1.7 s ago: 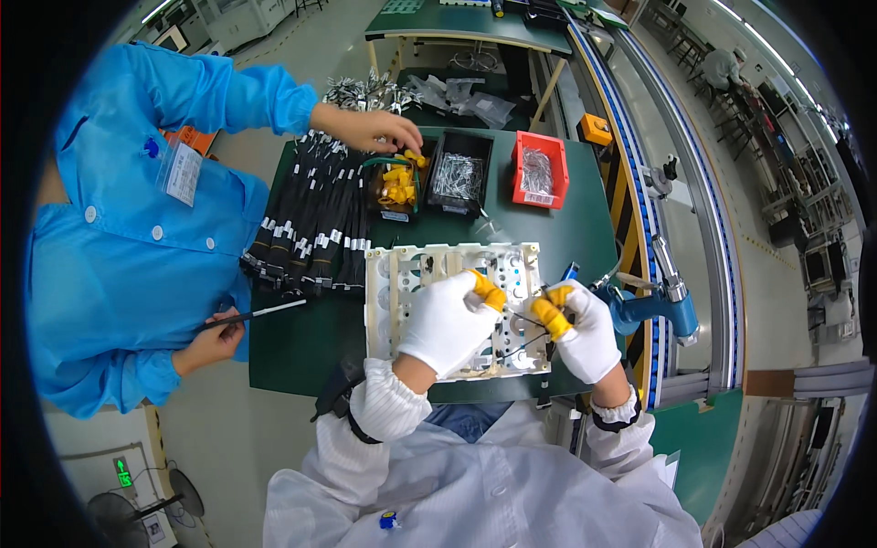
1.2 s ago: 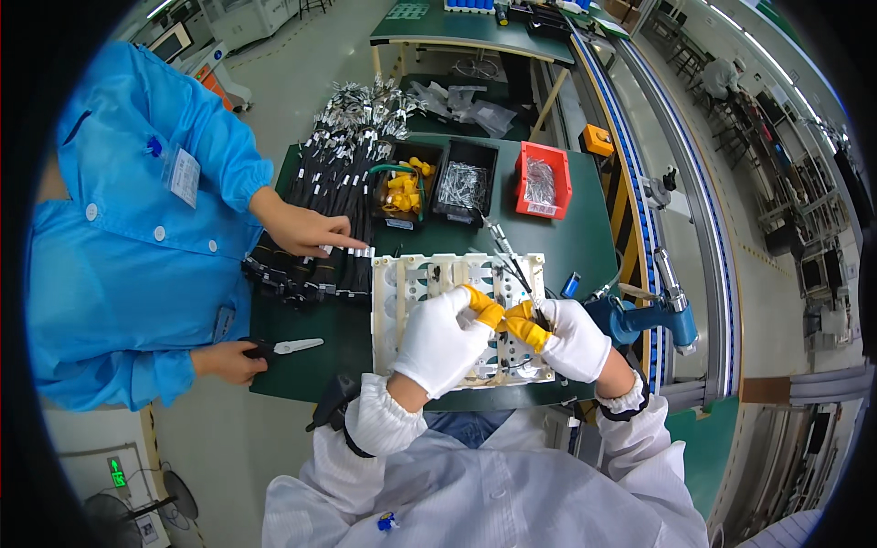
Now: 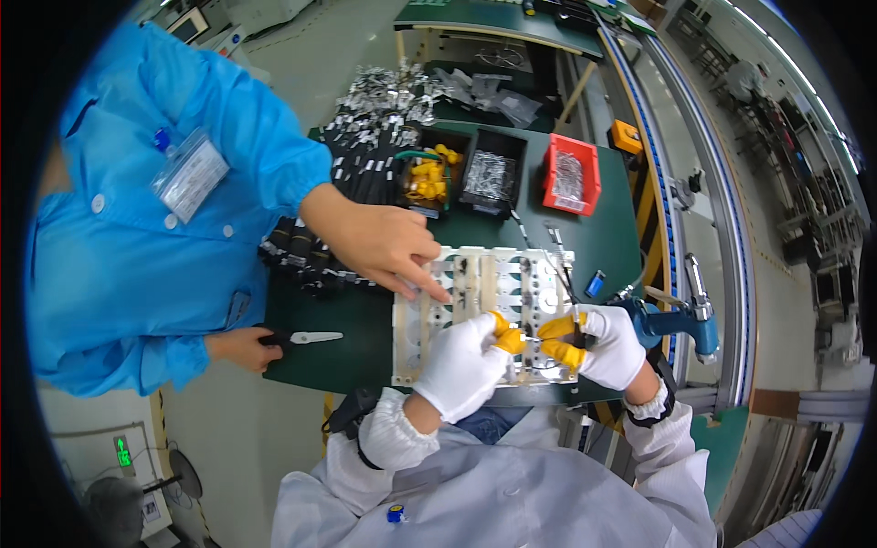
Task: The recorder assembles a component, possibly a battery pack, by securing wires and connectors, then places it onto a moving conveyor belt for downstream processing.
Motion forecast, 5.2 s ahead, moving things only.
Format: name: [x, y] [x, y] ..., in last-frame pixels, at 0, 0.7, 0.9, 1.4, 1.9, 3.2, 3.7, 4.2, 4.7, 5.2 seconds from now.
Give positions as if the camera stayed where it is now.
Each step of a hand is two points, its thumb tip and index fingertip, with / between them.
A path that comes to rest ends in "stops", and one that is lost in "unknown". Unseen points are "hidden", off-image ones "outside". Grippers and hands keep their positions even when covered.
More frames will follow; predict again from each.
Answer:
black wire harness with metal terminals: [575, 329] [563, 326] [559, 324] [568, 307] stops
left hand: [504, 346]/[510, 341] [523, 396]/[503, 374] [518, 397]/[500, 374] [510, 386]/[501, 360] [504, 383]/[493, 363] [517, 385]/[503, 369] [517, 384]/[502, 371] [513, 366]/[501, 337] [517, 381]/[505, 344] [522, 376]/[510, 336]
right hand: [549, 352]/[546, 334] [546, 339]/[551, 327] [542, 340]/[548, 328] [508, 151]/[512, 145] [483, 170]/[486, 166] [539, 337]/[539, 322] [529, 337]/[530, 324] [530, 328]/[536, 321] [525, 337]/[529, 329] [675, 345]/[678, 341]

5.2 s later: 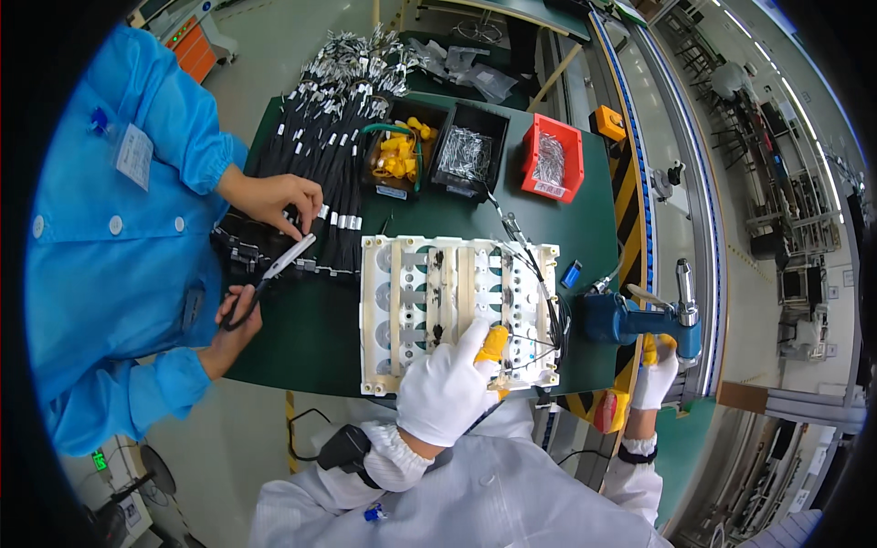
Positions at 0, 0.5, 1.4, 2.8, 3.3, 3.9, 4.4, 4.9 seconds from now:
blue cordless rivet gun: [652, 323] [654, 336] [603, 347] [644, 242] [607, 212] [621, 236] [649, 319] [646, 319]
left hand: [494, 375]/[481, 333] [493, 383]/[486, 363] [492, 367]/[495, 354] [494, 378]/[489, 360] [487, 384]/[473, 352] [494, 382]/[481, 336] [488, 382]/[477, 334] [509, 293]/[519, 272]
right hand: [649, 340]/[652, 336] [631, 333]/[617, 321] [575, 361]/[575, 351] [645, 208]/[635, 207] [593, 181]/[590, 178] [609, 198]/[615, 188] [651, 300]/[648, 278] [582, 354]/[594, 335]

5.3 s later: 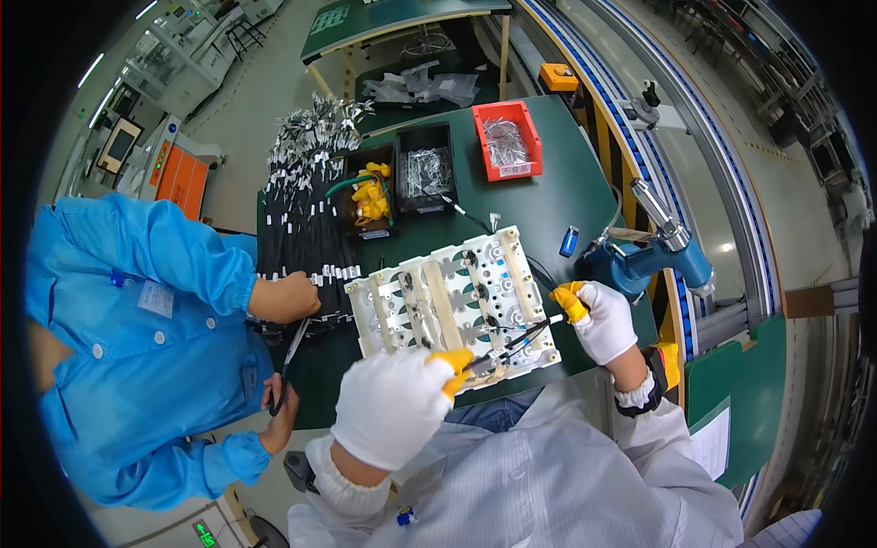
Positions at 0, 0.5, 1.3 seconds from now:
black wire harness with metal terminals: [532, 332] [482, 352] [472, 355]
left hand: [444, 389]/[437, 379] [429, 367]/[433, 363] [427, 370]/[430, 369]
right hand: [560, 301]/[563, 295] [468, 363]/[461, 345] [465, 365]/[456, 354]

